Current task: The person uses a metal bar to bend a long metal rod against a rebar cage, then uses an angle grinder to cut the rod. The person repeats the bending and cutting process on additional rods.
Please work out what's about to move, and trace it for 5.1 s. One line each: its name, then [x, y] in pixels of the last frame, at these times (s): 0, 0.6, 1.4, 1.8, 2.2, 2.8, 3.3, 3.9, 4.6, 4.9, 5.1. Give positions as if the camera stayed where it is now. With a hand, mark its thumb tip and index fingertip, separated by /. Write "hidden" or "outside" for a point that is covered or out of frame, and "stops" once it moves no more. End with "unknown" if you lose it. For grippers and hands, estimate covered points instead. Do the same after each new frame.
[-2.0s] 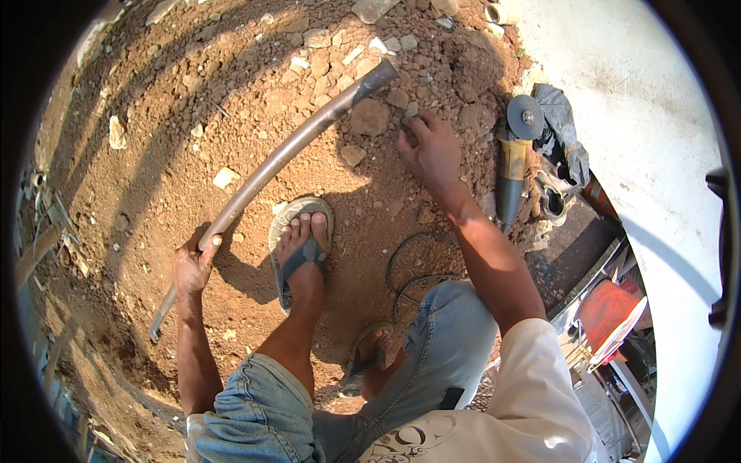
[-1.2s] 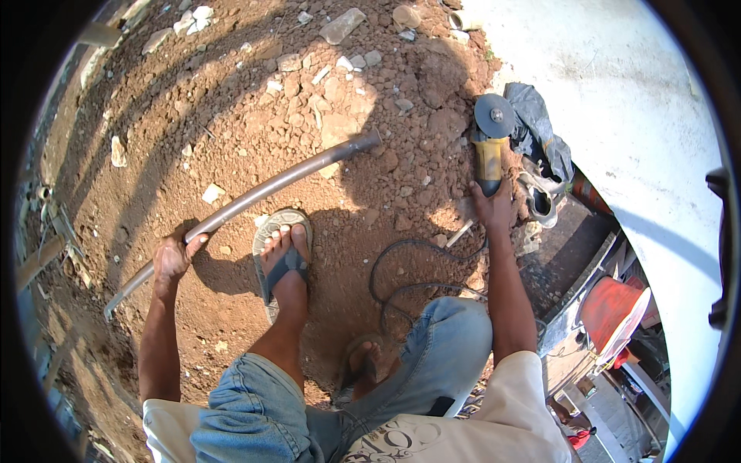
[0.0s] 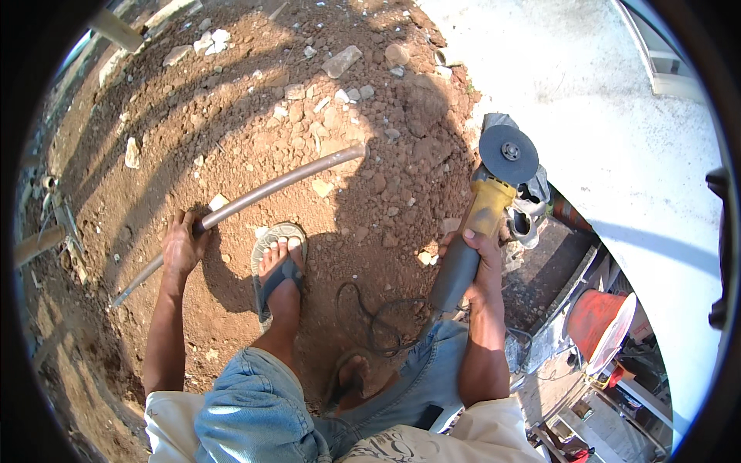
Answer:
yellow and black angle grinder: [484, 218] [462, 193] [449, 207] [427, 192] [423, 186] [420, 177] [421, 175] [419, 167] stops
left hand: [206, 235]/[196, 216] [405, 280]/[396, 233] [242, 209]/[230, 200] [247, 207]/[231, 201] [244, 205]/[229, 206] [243, 204]/[232, 203] stops
right hand: [472, 233]/[458, 221] [451, 186]/[443, 188] [438, 219]/[444, 201] [416, 205]/[428, 182] [414, 199]/[422, 176] [415, 192]/[420, 174] [415, 190]/[418, 172] [413, 185]/[418, 167] stops

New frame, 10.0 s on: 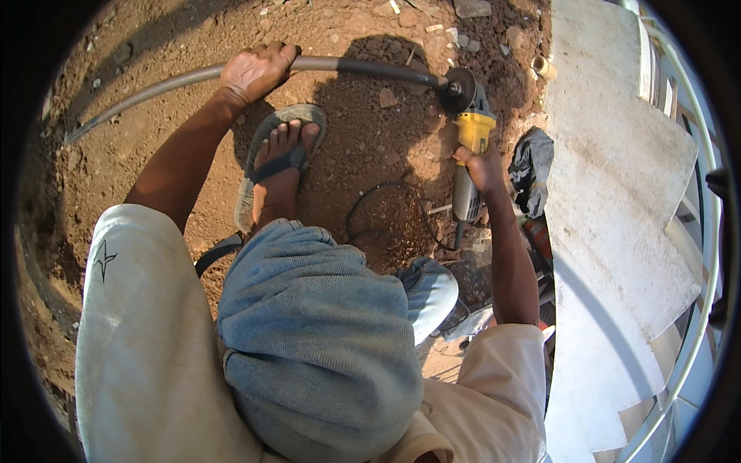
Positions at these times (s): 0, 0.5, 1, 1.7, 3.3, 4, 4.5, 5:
curved metal pipe: [255, 66] [254, 66] [274, 73] [270, 77] [259, 82] [278, 77] [274, 74] [264, 74]
yellow and black angle grinder: [474, 142] [470, 148] [486, 167] [482, 152] [479, 147] [480, 173] [461, 170] [488, 161]
left hand: [284, 64]/[280, 54] [288, 64]/[281, 55] [296, 82]/[286, 63] [302, 87]/[285, 68] [304, 88]/[286, 71] [286, 83]/[281, 63] [302, 84]/[286, 69] [306, 85]/[293, 67]
right hand: [459, 150]/[464, 138] [457, 158]/[463, 146] [473, 174]/[484, 154] [466, 161]/[482, 144] [464, 158]/[476, 143] [466, 179]/[477, 164] [448, 177]/[468, 164] [475, 179]/[504, 162]

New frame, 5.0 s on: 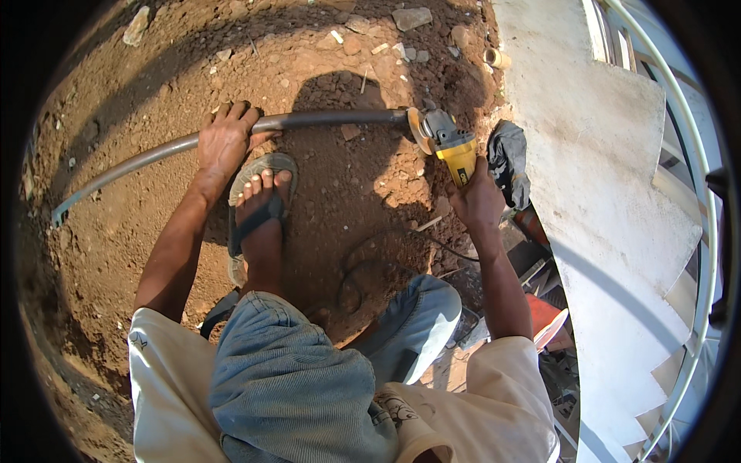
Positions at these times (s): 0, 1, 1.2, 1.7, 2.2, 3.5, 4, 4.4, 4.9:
curved metal pipe: [227, 131] [232, 121] [232, 122] [232, 129] [235, 136] [237, 154] [241, 151] [238, 145] [237, 136]
yellow and black angle grinder: [461, 168] [467, 171] [461, 156] [456, 157] [463, 178] [469, 184] [467, 189] [462, 191] [460, 199]
left hand: [270, 134]/[253, 118] [273, 125]/[255, 107] [271, 127]/[255, 109] [260, 131]/[246, 119] [271, 137]/[257, 127] [274, 155]/[267, 138] [282, 155]/[269, 134] [276, 151]/[265, 135] [275, 140]/[263, 123]
right hand: [452, 189]/[477, 165] [463, 191]/[487, 165] [457, 182]/[480, 156] [450, 184]/[476, 157] [452, 199]/[480, 174] [463, 206]/[488, 179] [459, 213]/[485, 185] [453, 214]/[480, 192] [450, 222]/[476, 200]

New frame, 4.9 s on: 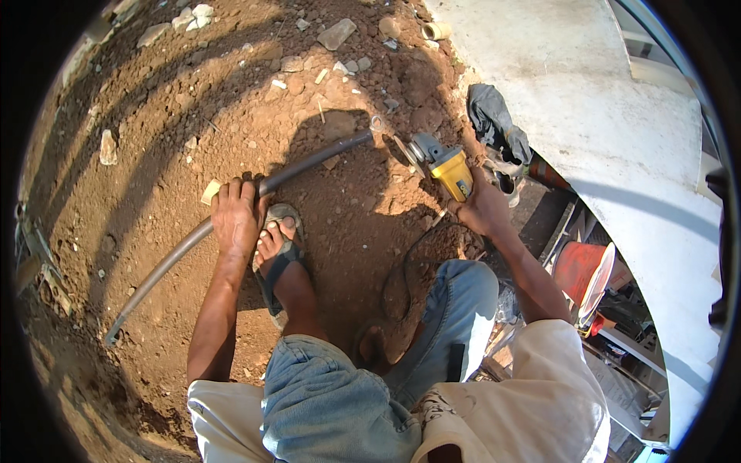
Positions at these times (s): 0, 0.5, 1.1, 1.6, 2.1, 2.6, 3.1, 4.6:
curved metal pipe: [234, 205] [229, 203] [229, 203] [229, 203] [229, 203] [228, 222] [145, 154] hidden
yellow and black angle grinder: [457, 179] [461, 158] [466, 165] [406, 163] [451, 107] [429, 22] [417, 22] hidden
left hand: [267, 196]/[251, 186] [451, 262]/[448, 248] [453, 258]/[458, 250] [428, 241]/[421, 230] [395, 234]/[382, 211] [211, 244]/[195, 224] [126, 228]/[109, 224] unknown
right hand: [456, 205]/[473, 173] [448, 162]/[442, 166] [449, 175]/[448, 174] [405, 163]/[386, 165] [442, 138]/[464, 120] [433, 43]/[441, 25] [414, 41]/[434, 30] outside

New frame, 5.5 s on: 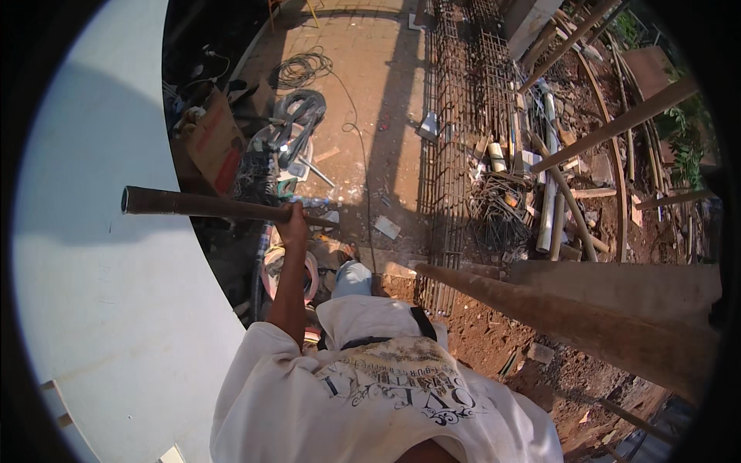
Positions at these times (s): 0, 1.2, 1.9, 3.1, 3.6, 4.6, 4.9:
curved metal pipe: [266, 213] [321, 61] outside outside outside outside outside
left hand: [298, 198]/[299, 208] [326, 58]/[324, 65] outside outside outside outside outside
right hand: [459, 340]/[458, 341] [453, 41]/[454, 48] [405, 1]/[407, 3] outside outside outside outside

